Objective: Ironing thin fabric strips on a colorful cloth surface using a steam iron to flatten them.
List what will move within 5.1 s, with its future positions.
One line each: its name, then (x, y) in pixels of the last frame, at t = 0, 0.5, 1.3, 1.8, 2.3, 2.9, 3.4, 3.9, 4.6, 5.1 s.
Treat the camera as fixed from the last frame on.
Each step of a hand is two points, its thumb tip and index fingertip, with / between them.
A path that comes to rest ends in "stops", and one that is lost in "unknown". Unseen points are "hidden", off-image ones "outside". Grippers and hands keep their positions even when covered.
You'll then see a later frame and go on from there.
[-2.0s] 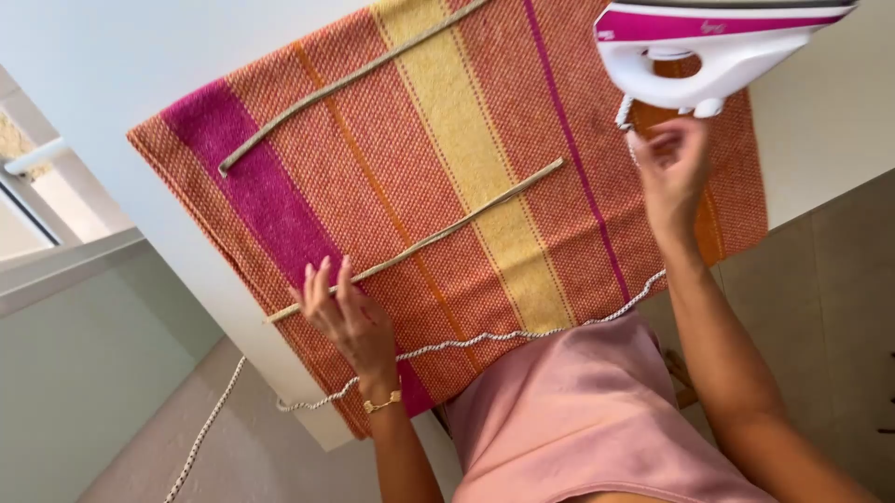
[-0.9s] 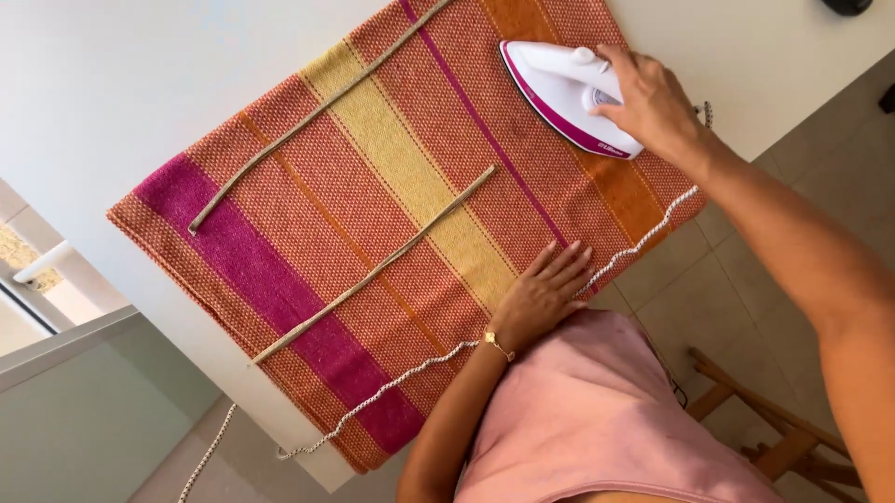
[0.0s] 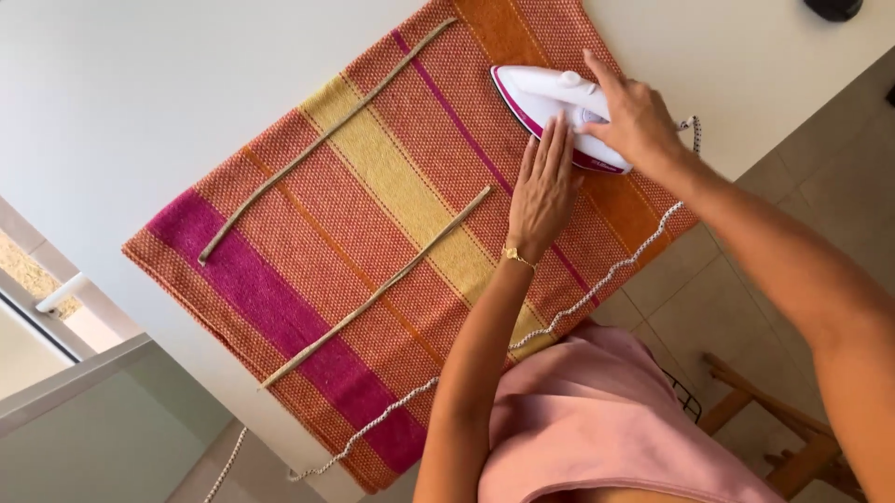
white and magenta steam iron: (562, 116) (563, 114) (565, 113) (565, 113) (581, 121) stops
thin beige fabric strip: (380, 291) (380, 291) (380, 291) (380, 291) (380, 291) (380, 291) (380, 291) (398, 278) (427, 248) (428, 244)
left hand: (583, 174)/(570, 129) (543, 181)/(572, 129) (541, 179)/(572, 128) (539, 184)/(574, 131) (584, 269)/(584, 223) (498, 305)/(508, 284) (402, 385)/(347, 392) (336, 346)/(339, 322) (339, 330)/(331, 311) (375, 308)/(376, 294)
right hand: (582, 131)/(590, 52) (580, 128)/(594, 49) (593, 134)/(590, 53) (598, 131)/(599, 56) (706, 106)/(735, 70) (730, 179)/(725, 191) (523, 226)/(519, 215) (490, 203)/(490, 195) (431, 259)/(419, 256) (397, 284)/(394, 279)

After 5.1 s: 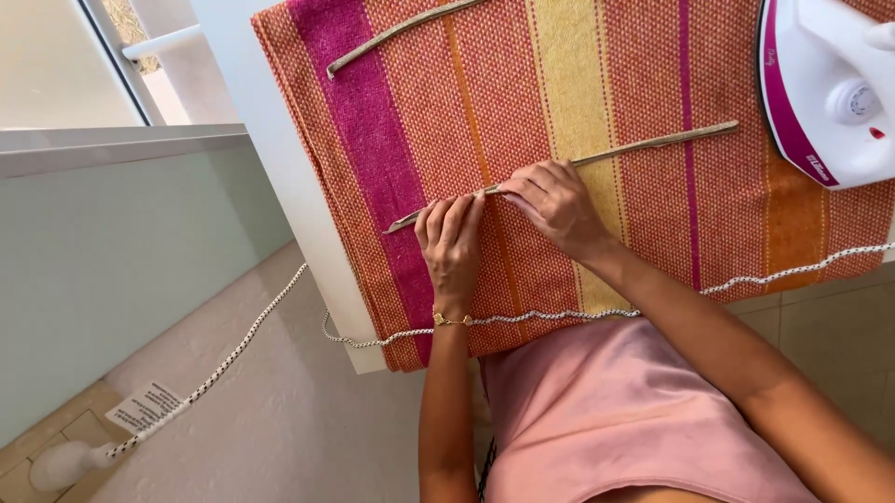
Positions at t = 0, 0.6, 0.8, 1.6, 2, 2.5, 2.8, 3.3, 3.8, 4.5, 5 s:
thin beige fabric strip: (559, 166) (560, 166) (559, 167) (557, 168) (549, 171) (552, 170) (553, 170) (557, 171) (559, 167) (561, 168) (546, 179)
left hand: (475, 209)/(483, 196) (470, 206)/(472, 205) (464, 218)/(468, 213) (468, 217)/(460, 212) (423, 235)/(415, 226) (424, 227)/(412, 226) (415, 225)/(407, 222) (485, 245)/(490, 217) (485, 241)/(486, 212) (480, 246)/(492, 215) (484, 250)/(494, 218)
right hand: (507, 194)/(507, 187) (494, 197)/(496, 193) (508, 205)/(505, 197) (519, 200)/(525, 182) (548, 193)/(557, 174) (503, 224)/(488, 216) (510, 217)/(491, 210) (511, 216)/(492, 204) (515, 212)/(494, 200) (517, 214)/(495, 197) (666, 176)/(655, 147)

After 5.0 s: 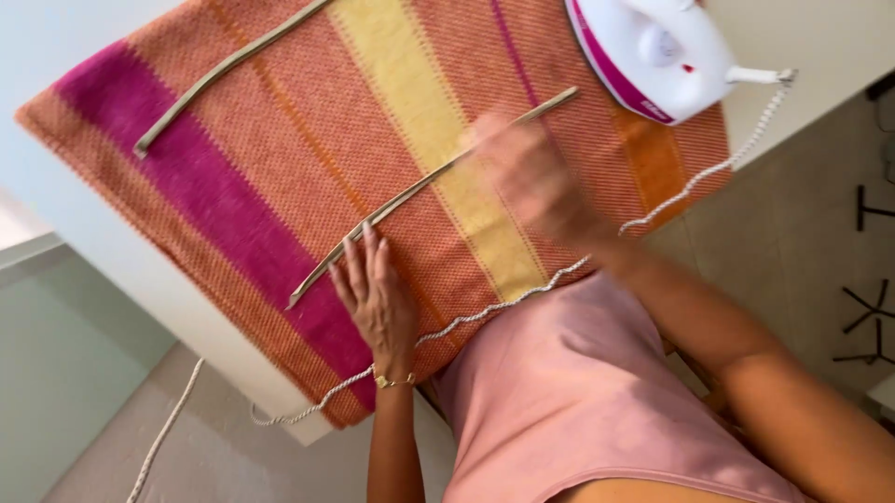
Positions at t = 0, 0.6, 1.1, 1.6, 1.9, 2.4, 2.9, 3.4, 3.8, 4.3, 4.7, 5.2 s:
white and magenta steam iron: (650, 49) (649, 37) (686, 100) (836, 147) (835, 122) (611, 156) (492, 196) (475, 196) (472, 197) (467, 201) (461, 204) (453, 207)
left hand: (386, 272)/(384, 238) (387, 265)/(384, 236) (448, 235)/(471, 191) (700, 8)/outside (697, 10)/outside (422, 258)/(432, 216) (403, 257)/(381, 229) (401, 256)/(380, 227) (400, 258)/(378, 233) (402, 257)/(377, 239) (396, 265)/(368, 249) (397, 265)/(368, 251)
right hand: (523, 153)/(504, 129) (661, 56)/outside (707, 94)/(734, 86) (871, 141)/(882, 157) (865, 124)/(884, 120) (638, 194)/(638, 148) (492, 243)/(490, 199) (477, 241)/(475, 200) (475, 242)/(474, 201) (469, 245)/(467, 201) (462, 249)/(463, 207) (456, 253)/(455, 208)

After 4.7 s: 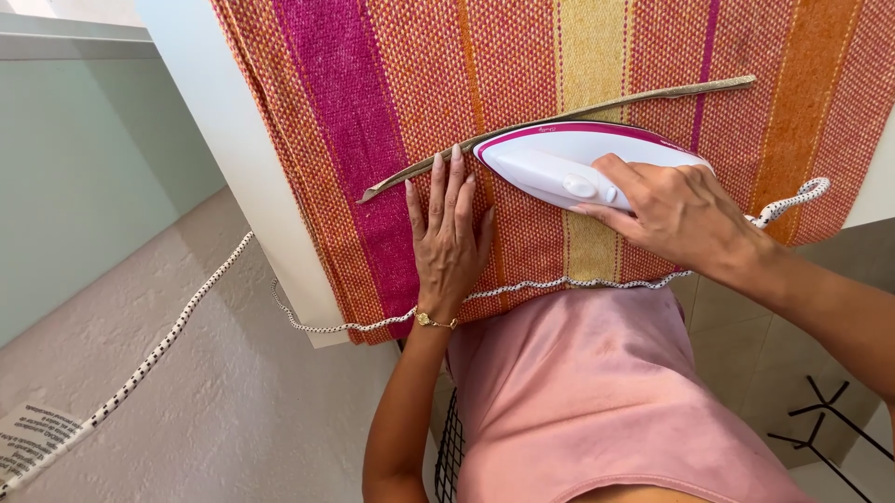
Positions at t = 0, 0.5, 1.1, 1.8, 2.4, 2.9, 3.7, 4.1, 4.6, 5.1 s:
white and magenta steam iron: (590, 165) (579, 165) (569, 166) (564, 167) (563, 166) (557, 165) (545, 168) (537, 170) (528, 172) (527, 173)
left hand: (489, 205)/(473, 176) (489, 205)/(470, 178) (485, 207)/(463, 179) (440, 168)/(411, 158) (427, 168)/(416, 168) (411, 184)/(393, 176) (394, 180)/(387, 192) (394, 180)/(388, 192) (380, 186)/(374, 191) (376, 188)/(374, 195)
right hand: (581, 212)/(596, 167) (573, 214)/(588, 166) (559, 218)/(577, 170) (557, 217)/(572, 169) (551, 209)/(568, 181) (547, 210)/(564, 182) (529, 216)/(551, 190) (517, 218)/(543, 195) (507, 223)/(536, 198) (507, 223)/(534, 198)

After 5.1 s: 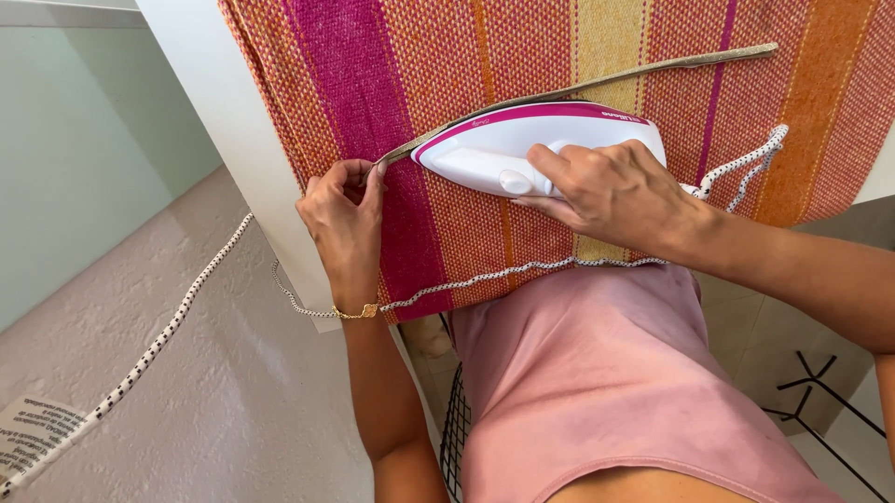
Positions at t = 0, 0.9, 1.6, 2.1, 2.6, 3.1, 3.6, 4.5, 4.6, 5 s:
left hand: (380, 168)/(378, 175) (343, 146)/(353, 161) (342, 149)/(352, 161) (341, 150)/(352, 163) (338, 153)/(354, 168) stops
right hand: (518, 202)/(546, 177) (517, 191)/(515, 150) (524, 190)/(538, 168) stops

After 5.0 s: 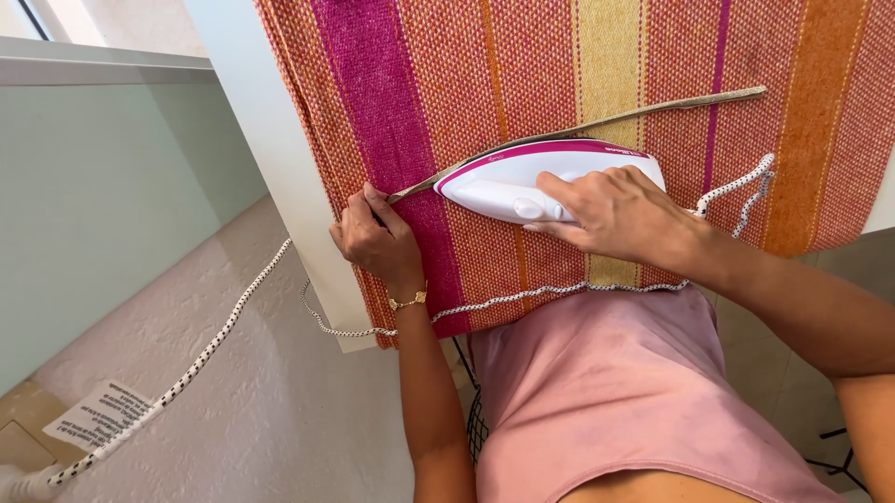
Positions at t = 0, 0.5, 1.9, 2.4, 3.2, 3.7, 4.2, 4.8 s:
white and magenta steam iron: (548, 182) (548, 181) (548, 181) (578, 186) (655, 204) stops
thin beige fabric strip: (562, 130) (563, 131) (561, 130) (566, 129) (593, 121) (551, 129) (537, 129) (560, 123)
left hand: (368, 189)/(383, 202) (369, 189)/(384, 203) (383, 184)/(384, 196) (423, 176)/(390, 186) (471, 171)/(449, 161) (433, 162)/(418, 146) (656, 107)/(654, 83) (663, 100)/(663, 86)
right hand: (536, 225)/(549, 206) (536, 223)/(547, 205) (534, 221)/(546, 202) (560, 221)/(581, 207) (760, 120)/(761, 101) (703, 105)/(705, 88) (682, 97)/(688, 73) (677, 98)/(685, 73)

